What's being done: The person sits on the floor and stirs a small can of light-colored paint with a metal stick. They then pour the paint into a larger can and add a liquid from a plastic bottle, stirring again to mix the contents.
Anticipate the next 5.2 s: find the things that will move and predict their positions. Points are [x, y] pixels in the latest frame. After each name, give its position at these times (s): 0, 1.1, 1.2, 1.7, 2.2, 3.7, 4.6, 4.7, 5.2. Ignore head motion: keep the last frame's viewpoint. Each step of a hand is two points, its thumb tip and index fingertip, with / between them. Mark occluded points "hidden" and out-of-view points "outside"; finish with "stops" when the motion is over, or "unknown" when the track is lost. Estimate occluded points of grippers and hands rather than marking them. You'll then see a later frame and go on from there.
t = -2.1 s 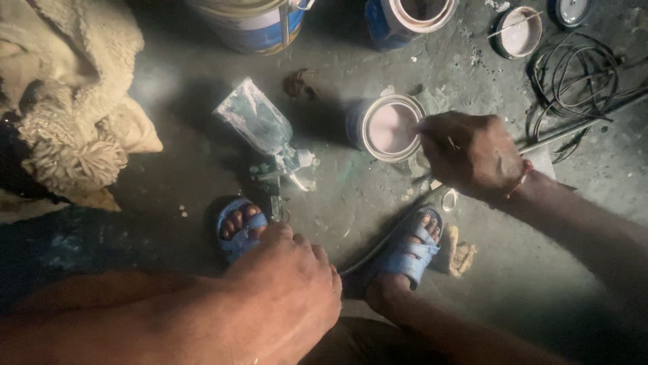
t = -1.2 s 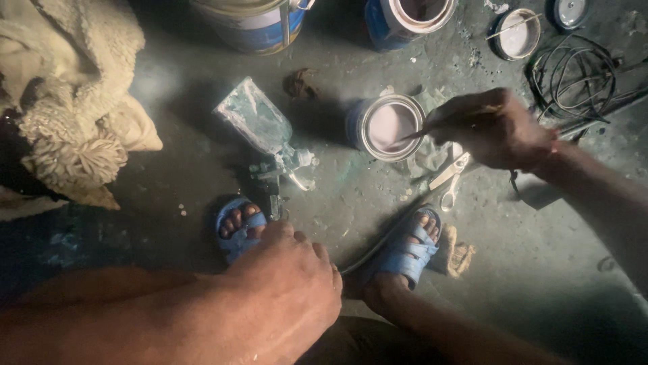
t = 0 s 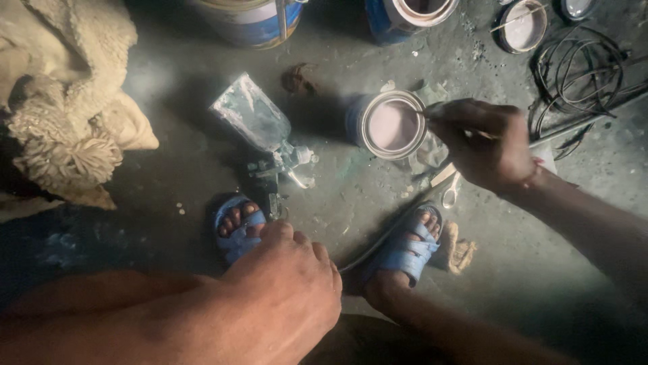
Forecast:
flat metal stirring stick: [435, 118] [434, 104] [449, 100] [429, 129] [404, 132] [408, 136] [433, 110] [427, 121] [412, 129]
left hand: [285, 330]/[296, 276] [283, 333]/[292, 276] [292, 323]/[293, 275] [284, 327]/[294, 274] [287, 323]/[301, 267] [282, 324]/[293, 275] [273, 338]/[288, 278] [275, 334]/[285, 278] [275, 330]/[291, 272]
right hand: [428, 114]/[426, 113] [436, 96]/[433, 93] [462, 96]/[461, 91] [421, 141]/[413, 133] [424, 144]/[413, 145] [438, 159]/[418, 153] [441, 116]/[432, 112] [422, 127]/[415, 122] [451, 157]/[422, 141]

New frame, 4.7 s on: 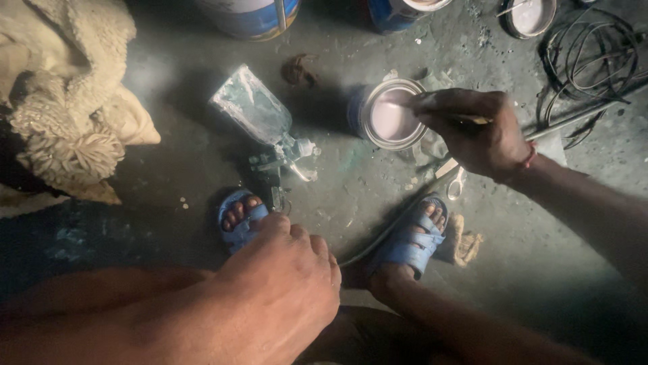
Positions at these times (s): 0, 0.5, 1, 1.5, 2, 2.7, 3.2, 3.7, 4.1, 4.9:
flat metal stirring stick: [430, 111] [415, 118] [441, 97] [429, 114] [415, 119] [467, 83] [419, 128] [417, 106] [442, 111] [426, 112]
left hand: [278, 327]/[287, 271] [278, 324]/[293, 266] [277, 329]/[289, 268] [281, 328]/[295, 265] [274, 327]/[290, 263] [271, 330]/[290, 262] [274, 323]/[289, 259] [283, 314]/[293, 261] [271, 329]/[292, 257] [271, 335]/[290, 263]
right hand: [425, 117]/[419, 111] [456, 147]/[425, 131] [449, 90]/[442, 93] [428, 122]/[423, 119] [441, 138]/[433, 134] [487, 71]/[477, 76] [427, 139]/[418, 134] [437, 131]/[420, 123] [442, 129]/[431, 110] [429, 103]/[423, 102]

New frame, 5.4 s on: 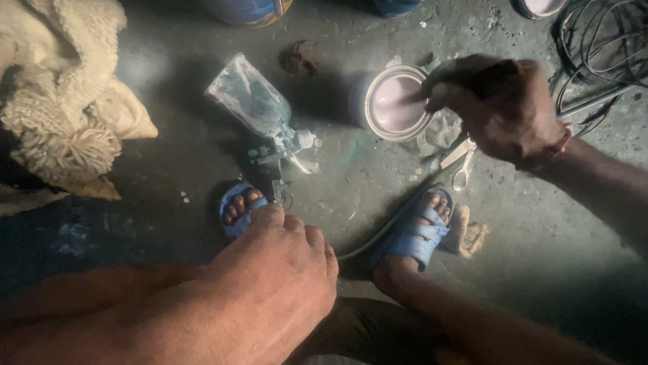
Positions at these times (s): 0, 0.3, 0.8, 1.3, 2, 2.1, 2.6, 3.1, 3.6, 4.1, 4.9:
flat metal stirring stick: [435, 91] [423, 112] [423, 111] [427, 96] [421, 107] [422, 113] [435, 94] [448, 83] [446, 79] [441, 78] [454, 75]
left hand: [270, 337]/[290, 255] [262, 341]/[289, 260] [267, 333]/[287, 263] [259, 351]/[294, 259] [268, 344]/[290, 260] [268, 348]/[294, 259] [263, 343]/[287, 259] [264, 334]/[288, 258] [261, 350]/[294, 259] [264, 345]/[286, 263] [260, 348]/[292, 258]
right hand: [434, 90]/[428, 93] [429, 111]/[428, 104] [427, 104]/[424, 103] [431, 92]/[421, 97] [423, 102]/[422, 100] [428, 105]/[426, 106] [435, 91]/[427, 103] [444, 78]/[433, 83] [445, 78]/[439, 81] [448, 75]/[440, 78] [450, 70]/[441, 79]

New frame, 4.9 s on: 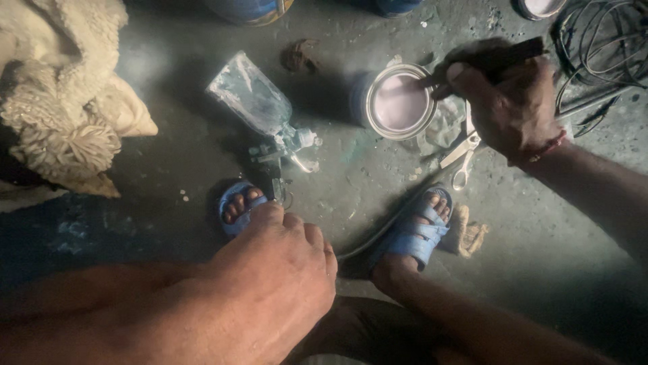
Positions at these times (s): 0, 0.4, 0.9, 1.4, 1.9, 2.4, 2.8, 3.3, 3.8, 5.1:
flat metal stirring stick: [456, 73] [440, 93] [442, 88] [457, 71] [455, 72] [438, 99] [418, 114] [451, 83] [437, 100] [444, 82]
left hand: [261, 344]/[294, 254] [258, 343]/[291, 256] [265, 340]/[289, 256] [266, 332]/[289, 257] [262, 333]/[289, 250] [266, 331]/[290, 254] [273, 325]/[287, 258] [262, 333]/[288, 260] [269, 332]/[286, 255] [265, 329]/[288, 253]
right hand: [452, 68]/[443, 77] [437, 86]/[428, 94] [438, 79]/[428, 89] [451, 61]/[443, 70] [463, 61]/[451, 69] [436, 105]/[423, 97] [486, 140]/[435, 130] [448, 69]/[441, 84] [425, 109]/[419, 101] [443, 80]/[439, 74]

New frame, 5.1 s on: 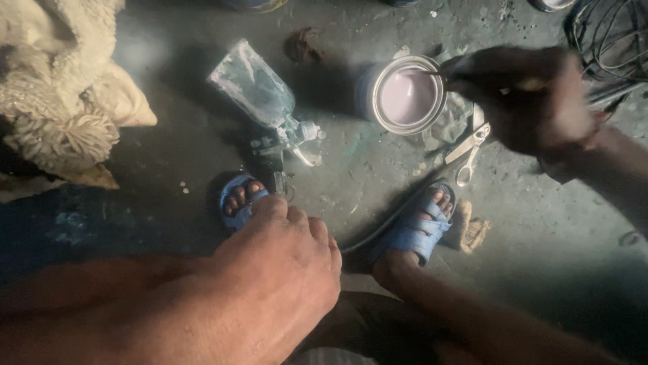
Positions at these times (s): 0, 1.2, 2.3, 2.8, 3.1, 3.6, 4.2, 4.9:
flat metal stirring stick: [456, 76] [460, 63] [419, 89] [457, 64] [430, 92] [421, 90] [456, 69] [424, 84]
left hand: [269, 328]/[292, 251] [269, 321]/[291, 248] [269, 324]/[292, 248] [261, 333]/[288, 251] [283, 308]/[296, 248] [281, 311]/[291, 248] [283, 309]/[299, 245] [278, 314]/[293, 245]
right hand: [455, 74]/[451, 68] [473, 49]/[466, 60] [440, 110]/[426, 96] [472, 65]/[468, 63] [440, 101]/[428, 96] [440, 114]/[438, 114] [508, 95]/[477, 74] [436, 107]/[433, 105]

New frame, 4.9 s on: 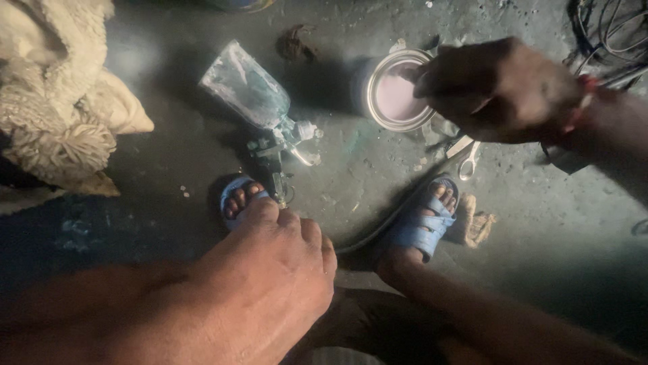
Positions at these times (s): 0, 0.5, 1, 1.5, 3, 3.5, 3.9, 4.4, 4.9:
flat metal stirring stick: [418, 79] [466, 55] [434, 101] [430, 83] [427, 86] [528, 116] [530, 123] [556, 86] [542, 75]
left hand: [274, 320]/[289, 249] [262, 335]/[287, 251] [274, 322]/[287, 254] [280, 317]/[286, 257] [246, 338]/[275, 261] [317, 305]/[327, 249] [374, 182]/[341, 99] [415, 144]/[357, 68] [429, 115]/[392, 51]
right hand: [431, 103]/[428, 101] [501, 40]/[488, 46] [446, 111]/[432, 105] [443, 89]/[441, 83] [437, 97]/[427, 87] [538, 119]/[531, 113] [553, 145]/[554, 138] [611, 85]/[572, 86] [600, 63]/[573, 73]

